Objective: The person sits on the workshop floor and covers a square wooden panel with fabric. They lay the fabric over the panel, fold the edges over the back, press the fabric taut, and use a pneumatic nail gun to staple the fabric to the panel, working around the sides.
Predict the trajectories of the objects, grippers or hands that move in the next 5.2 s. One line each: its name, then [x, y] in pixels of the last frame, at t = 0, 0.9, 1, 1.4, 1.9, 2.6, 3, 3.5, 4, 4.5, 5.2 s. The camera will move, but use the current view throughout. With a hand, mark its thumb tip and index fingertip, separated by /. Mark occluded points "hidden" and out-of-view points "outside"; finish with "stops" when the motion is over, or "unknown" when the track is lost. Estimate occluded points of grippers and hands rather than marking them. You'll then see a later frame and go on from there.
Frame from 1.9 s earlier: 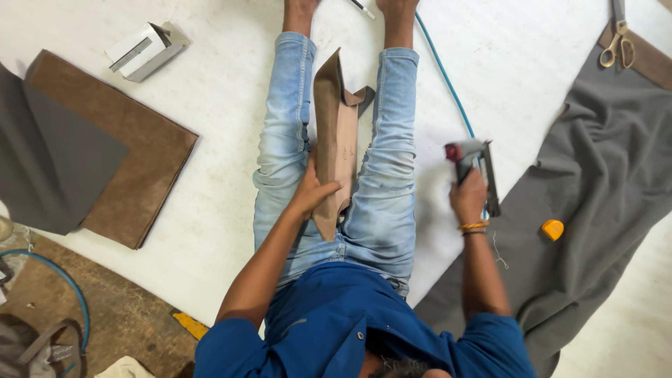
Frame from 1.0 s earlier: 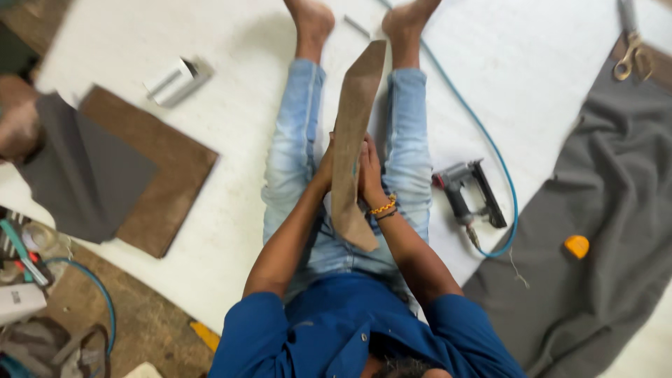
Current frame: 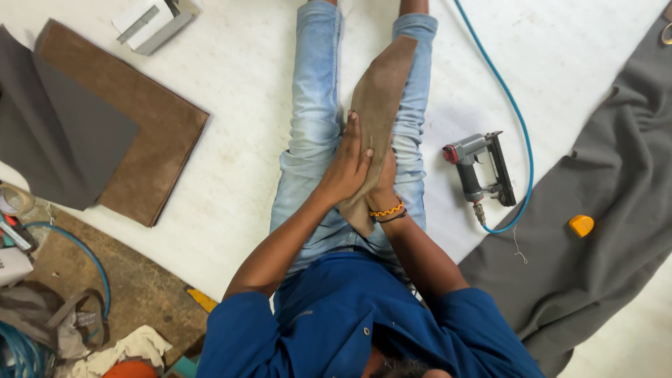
wooden panel covered in brown fabric: [374, 134] [369, 139] [367, 143] [363, 140] [369, 140] [372, 143] [362, 143] [344, 134] [337, 138] stops
gray and red pneumatic nail gun with blue hose: [479, 168] [479, 168] [479, 168] [479, 168] [479, 168] [479, 168] [479, 168] [479, 168] [473, 169] [432, 148] [375, 149]
left hand: [368, 151]/[353, 117] [337, 97]/[325, 83] [346, 97]/[340, 81] [362, 145]/[352, 113] [386, 123]/[379, 79] [363, 119]/[361, 93] [351, 115]/[350, 96] [347, 146]/[353, 111] [329, 145]/[335, 108] stops
right hand: [372, 143]/[367, 125] [393, 118]/[386, 128] [388, 122]/[380, 129] [381, 134]/[375, 144] [378, 129]/[372, 134] [391, 128]/[383, 133] [381, 128]/[374, 138] [354, 120]/[349, 127] [445, 191]/[466, 182] [436, 179]/[426, 156] [382, 172]/[372, 157]

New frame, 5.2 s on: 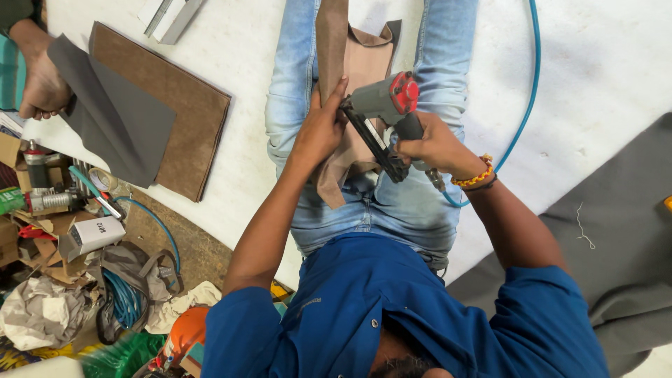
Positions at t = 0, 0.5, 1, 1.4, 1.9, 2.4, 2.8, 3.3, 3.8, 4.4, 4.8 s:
wooden panel covered in brown fabric: [351, 105] [385, 129] [396, 131] [394, 131] [397, 130] [397, 130] [397, 130] [394, 131] [392, 134] [391, 136] [386, 138]
gray and red pneumatic nail gun with blue hose: [386, 122] [534, 133] [510, 150] stops
left hand: [343, 119]/[345, 74] [392, 150]/[366, 97] [423, 107]/[388, 53] [418, 16]/[438, 40] [440, 29]/[437, 40] [442, 30]/[440, 37] [450, 30]/[449, 39] [445, 21]/[442, 32] [377, 69]/[387, 53] [373, 69]/[392, 61] [438, 92]/[428, 36]
right hand: [396, 146]/[387, 130] [505, 150]/[535, 131] [468, 104]/[470, 103] [438, 45]/[428, 53] [452, 49]/[441, 70] [453, 57]/[439, 52] [459, 56]/[438, 58] [437, 56]/[420, 60] [426, 52]/[412, 59] [425, 55]/[409, 62] [424, 63]/[409, 67]

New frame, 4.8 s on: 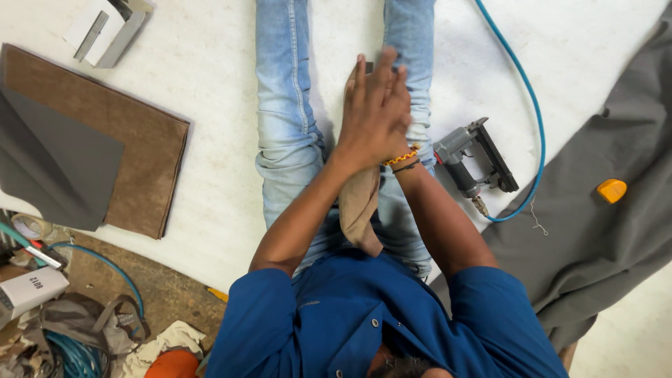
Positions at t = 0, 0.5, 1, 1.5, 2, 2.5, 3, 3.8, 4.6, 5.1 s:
wooden panel covered in brown fabric: [362, 155] [356, 150] [363, 153] [339, 147] [336, 146] [334, 148] [334, 149] [357, 145] [346, 146] [336, 140]
gray and red pneumatic nail gun with blue hose: [474, 158] [474, 158] [474, 158] [474, 158] [472, 152] [402, 102] [390, 102] [482, 153] stops
left hand: [414, 111]/[400, 58] [344, 104]/[344, 73] [386, 120]/[388, 76] [335, 125]/[341, 76] [324, 117]/[331, 74] [321, 122]/[332, 82] [324, 124]/[334, 86] [378, 114]/[339, 72] [337, 119]/[330, 85] [331, 122]/[331, 81]
right hand: [392, 79]/[377, 83] [382, 71]/[370, 79] [381, 72]/[375, 65] [408, 93]/[410, 107] [457, 172]/[465, 159] [409, 123]/[402, 114] [394, 120]/[386, 111] [400, 110]/[391, 110] [363, 94]/[357, 107] [375, 89]/[387, 101]

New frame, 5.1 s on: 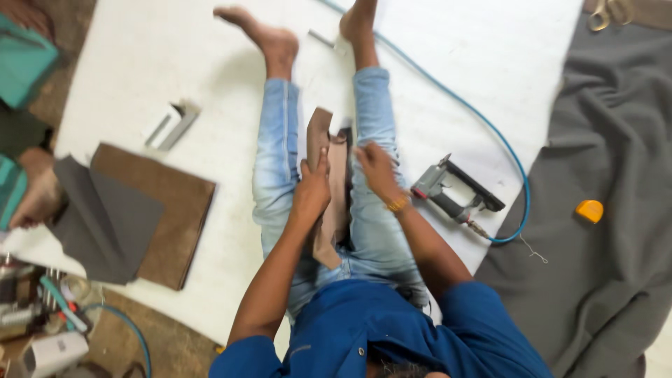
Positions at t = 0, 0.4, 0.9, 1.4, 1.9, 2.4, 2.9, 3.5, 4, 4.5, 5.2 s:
wooden panel covered in brown fabric: [330, 189] [326, 186] [326, 190] [328, 189] [334, 177] [354, 169] [357, 168] [348, 175] [350, 175] [338, 178] [327, 180]
gray and red pneumatic nail gun with blue hose: [457, 189] [455, 190] [349, 149] [333, 156] [458, 162] [455, 192] stops
left hand: [324, 175]/[322, 145] [318, 179]/[311, 149] [314, 189]/[316, 160] [318, 191]/[321, 169] [335, 172]/[302, 136] [343, 184]/[338, 166] [345, 201]/[343, 183] [344, 210]/[336, 188] [351, 212]/[340, 189] [317, 193]/[325, 175] [301, 196]/[305, 171]
right hand: [357, 149]/[368, 157] [438, 207]/[447, 192] [369, 163]/[365, 149] [354, 169]/[345, 152] [454, 188]/[456, 170] [417, 191]/[416, 186] [376, 192]/[371, 197] [378, 215]/[377, 213] [380, 212]/[385, 216] [355, 188]/[347, 197] [346, 191]/[339, 200]

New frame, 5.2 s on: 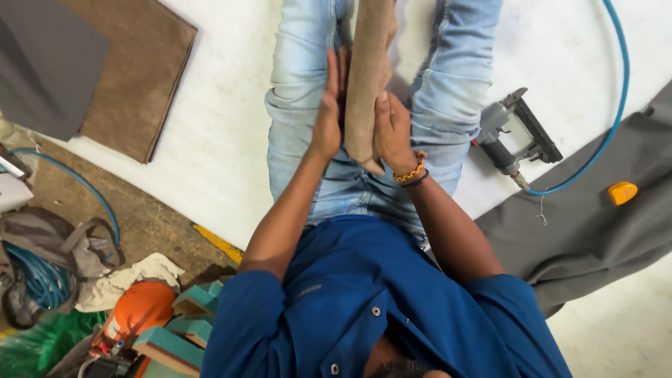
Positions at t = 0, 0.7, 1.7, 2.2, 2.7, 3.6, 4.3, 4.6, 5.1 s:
wooden panel covered in brown fabric: [368, 71] [378, 73] [364, 61] [365, 50] [371, 43] [338, 35] [410, 105] [392, 105] [392, 90]
gray and red pneumatic nail gun with blue hose: [514, 131] [514, 131] [507, 130] [404, 118] [396, 105] [508, 139] stops
left hand: [331, 91]/[339, 47] [384, 102]/[379, 58] [350, 101]/[350, 58] [346, 105]/[349, 58] [354, 102]/[356, 53] [313, 71]/[254, 38] [405, 99]/[391, 86] [410, 64]/[399, 82] [395, 18]/[394, 27]
right hand: [387, 94]/[370, 100] [383, 102]/[371, 107] [486, 150]/[500, 146] [426, 142]/[427, 119] [421, 129]/[423, 99] [460, 138]/[488, 94] outside outside [420, 85]/[414, 60]

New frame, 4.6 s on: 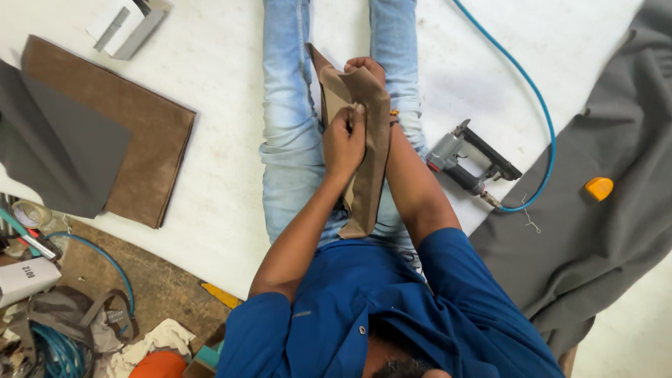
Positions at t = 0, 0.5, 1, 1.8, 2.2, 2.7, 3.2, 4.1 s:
wooden panel covered in brown fabric: [359, 145] [356, 133] [363, 134] [368, 130] [375, 124] [381, 122] [385, 126] [360, 134]
gray and red pneumatic nail gun with blue hose: [470, 158] [470, 158] [470, 158] [470, 158] [476, 155] [418, 81] [365, 103] [476, 161]
left hand: [361, 109]/[358, 124] [342, 79]/[346, 86] [355, 77]/[356, 93] [365, 72]/[365, 89] [376, 69]/[375, 79] [388, 63]/[381, 78] [396, 66]/[389, 81] [371, 154]/[364, 169]
right hand: [343, 58]/[343, 56] [378, 125]/[371, 108] [351, 120]/[385, 77] [439, 106]/[449, 90] [450, 177]/[471, 165] [448, 112]/[444, 83] [404, 116]/[407, 103] [456, 181]/[467, 170]

